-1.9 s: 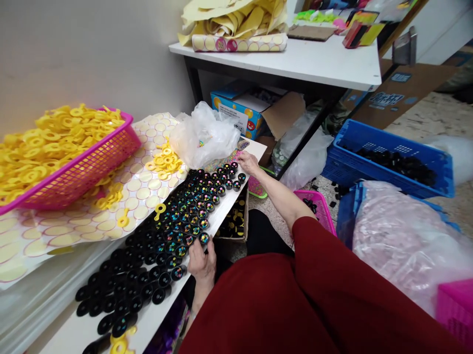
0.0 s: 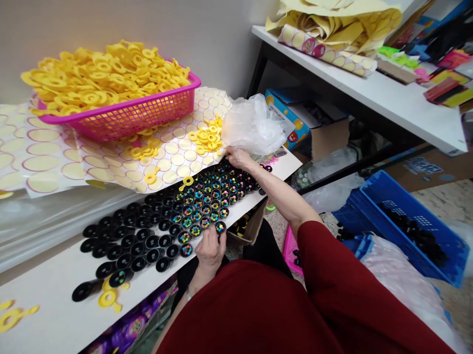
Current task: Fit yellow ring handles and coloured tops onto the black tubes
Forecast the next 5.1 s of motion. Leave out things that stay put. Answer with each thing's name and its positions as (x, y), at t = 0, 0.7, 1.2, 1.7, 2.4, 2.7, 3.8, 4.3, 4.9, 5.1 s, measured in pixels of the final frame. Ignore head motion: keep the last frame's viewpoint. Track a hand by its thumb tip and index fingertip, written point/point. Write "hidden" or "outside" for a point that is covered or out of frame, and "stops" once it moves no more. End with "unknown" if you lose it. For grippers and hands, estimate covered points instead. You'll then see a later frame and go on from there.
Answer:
right hand: (228, 158)/(224, 157) (227, 158)/(222, 157) (273, 156)/(271, 157) (271, 163)/(267, 163) (277, 165)/(273, 166) (276, 166)/(275, 168) (228, 163)/(228, 166) (228, 164)/(227, 166) (228, 163)/(227, 166) (240, 161)/(238, 164)

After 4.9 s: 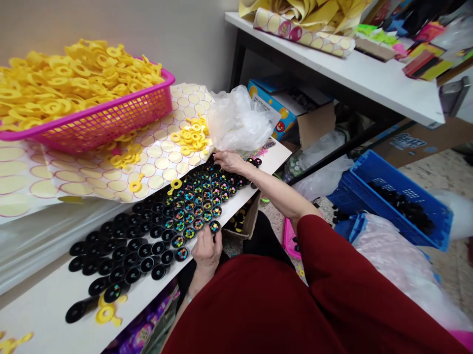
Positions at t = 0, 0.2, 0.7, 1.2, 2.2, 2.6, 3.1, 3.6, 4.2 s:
right hand: (216, 162)/(216, 164) (227, 158)/(226, 161) (270, 153)/(265, 153) (264, 156)/(261, 159) (230, 165)/(229, 168) (215, 172)/(215, 174) (215, 172)/(216, 176) (254, 154)/(252, 156) (268, 151)/(265, 151)

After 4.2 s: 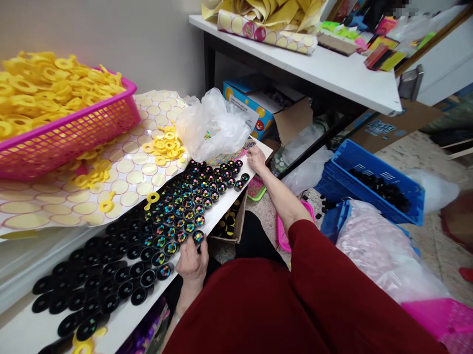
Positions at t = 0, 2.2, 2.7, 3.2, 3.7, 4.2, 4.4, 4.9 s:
right hand: (249, 152)/(246, 153) (190, 175)/(188, 177) (190, 175)/(188, 177) (248, 152)/(247, 152) (249, 153)/(247, 154) (252, 159)/(249, 159) (251, 162)/(249, 161) (199, 186)/(200, 190)

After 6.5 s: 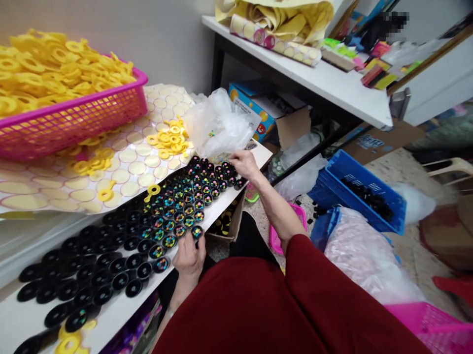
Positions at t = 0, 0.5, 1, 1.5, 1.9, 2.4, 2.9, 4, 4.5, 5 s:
right hand: (231, 159)/(227, 162) (248, 154)/(246, 153) (251, 158)/(247, 158) (191, 176)/(190, 181) (186, 177)/(187, 181) (188, 176)/(186, 178) (186, 175)/(187, 178) (248, 163)/(246, 164) (250, 164)/(246, 164) (190, 184)/(190, 190)

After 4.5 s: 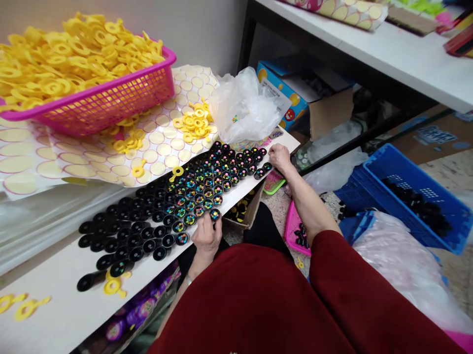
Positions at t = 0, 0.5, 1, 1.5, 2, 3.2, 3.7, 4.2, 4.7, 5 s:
right hand: (273, 153)/(269, 153) (210, 168)/(210, 174) (208, 170)/(209, 175) (257, 139)/(253, 142) (269, 143)/(266, 141) (268, 149)/(267, 150) (211, 178)/(213, 183) (207, 181)/(210, 185) (207, 180)/(208, 184) (225, 160)/(224, 165)

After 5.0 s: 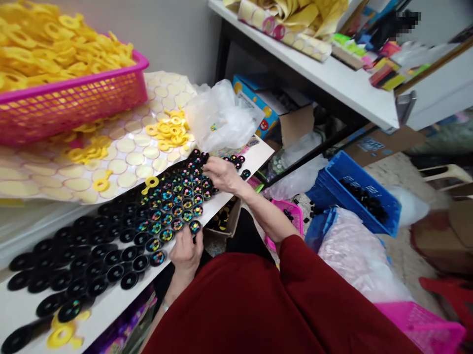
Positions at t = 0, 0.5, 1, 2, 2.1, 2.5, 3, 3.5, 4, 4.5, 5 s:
pinch of small pink beads: hidden (245, 151) (246, 153) hidden hidden hidden (248, 151) (244, 151) (244, 153) (224, 192) (213, 208)
right hand: (204, 169)/(204, 175) (245, 152)/(243, 153) (246, 155)/(245, 158) (187, 203)/(190, 206) (187, 203)/(190, 206) (186, 204)/(188, 208) (250, 153)/(245, 155) (244, 151)/(242, 153) (244, 151)/(242, 154) (225, 189)/(224, 189) (212, 209)/(210, 209)

